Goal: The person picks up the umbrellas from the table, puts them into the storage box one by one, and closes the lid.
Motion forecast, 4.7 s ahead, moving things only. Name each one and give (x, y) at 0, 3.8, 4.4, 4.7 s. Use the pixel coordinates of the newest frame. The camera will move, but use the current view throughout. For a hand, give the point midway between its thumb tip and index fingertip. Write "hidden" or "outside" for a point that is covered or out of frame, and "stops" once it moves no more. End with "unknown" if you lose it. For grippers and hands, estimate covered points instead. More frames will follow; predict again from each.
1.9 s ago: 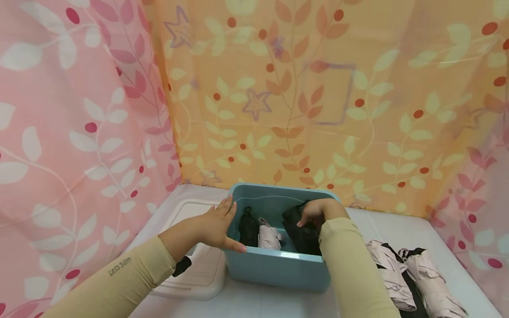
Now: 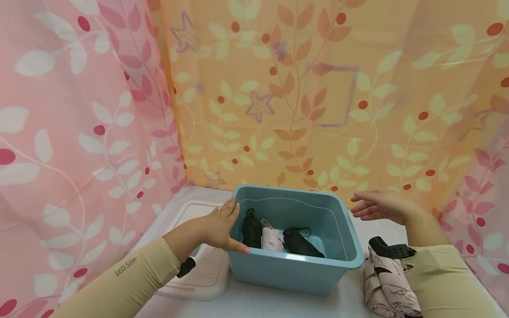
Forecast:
pale pink folded umbrella: hidden (385, 205) (335, 202) (328, 209)
right hand: (353, 198) (383, 197) (332, 195) (323, 203)

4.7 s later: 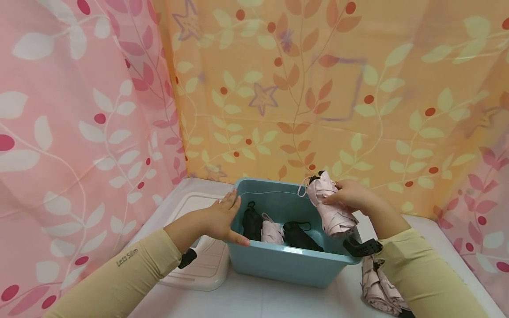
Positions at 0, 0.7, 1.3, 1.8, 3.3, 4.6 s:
pale pink folded umbrella: (331, 205) (328, 213) (321, 223) (315, 232) (319, 234) (319, 234)
right hand: (326, 198) (324, 208) (317, 218) (321, 227) (369, 200) (400, 264)

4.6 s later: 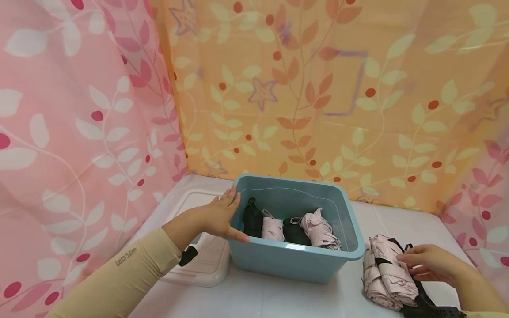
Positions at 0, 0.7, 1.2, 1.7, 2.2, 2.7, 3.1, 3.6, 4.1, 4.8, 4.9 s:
pink umbrella with black patches: (394, 271) (392, 271) (390, 270) (393, 265) (400, 239) (384, 214) (370, 193) (323, 192) (293, 194) (267, 202) (267, 204)
right hand: (402, 261) (391, 265) (394, 264) (396, 260) (404, 233) unknown

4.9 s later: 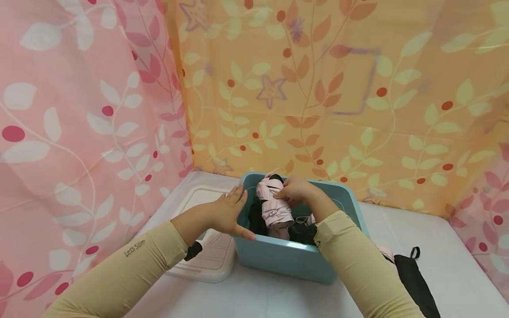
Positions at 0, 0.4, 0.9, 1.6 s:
pink umbrella with black patches: (274, 203) (266, 218) stops
right hand: (276, 198) (274, 202) (276, 197) (288, 186)

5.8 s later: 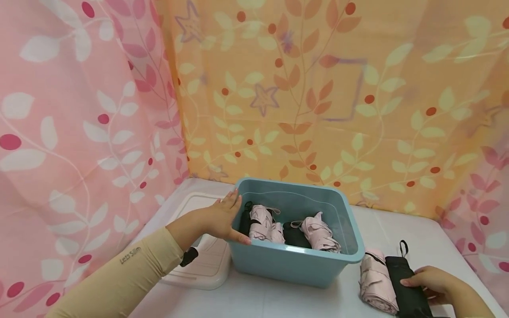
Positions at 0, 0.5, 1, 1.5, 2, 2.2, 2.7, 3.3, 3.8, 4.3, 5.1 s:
black sleeved umbrella with loop: (407, 286) (398, 262) (389, 236) (378, 207) (331, 201) (316, 202) (293, 212) (286, 218) (292, 228) stops

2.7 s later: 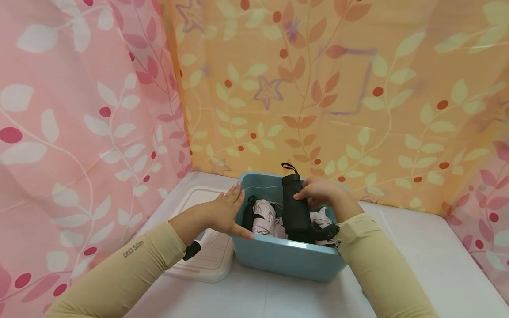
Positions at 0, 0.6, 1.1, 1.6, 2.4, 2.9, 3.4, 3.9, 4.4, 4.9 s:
black sleeved umbrella with loop: (297, 208) (290, 214) (296, 224) stops
right hand: (295, 196) (288, 206) (294, 202) (300, 192) (359, 188) (394, 218) (397, 250) (384, 266) (381, 265) (381, 260)

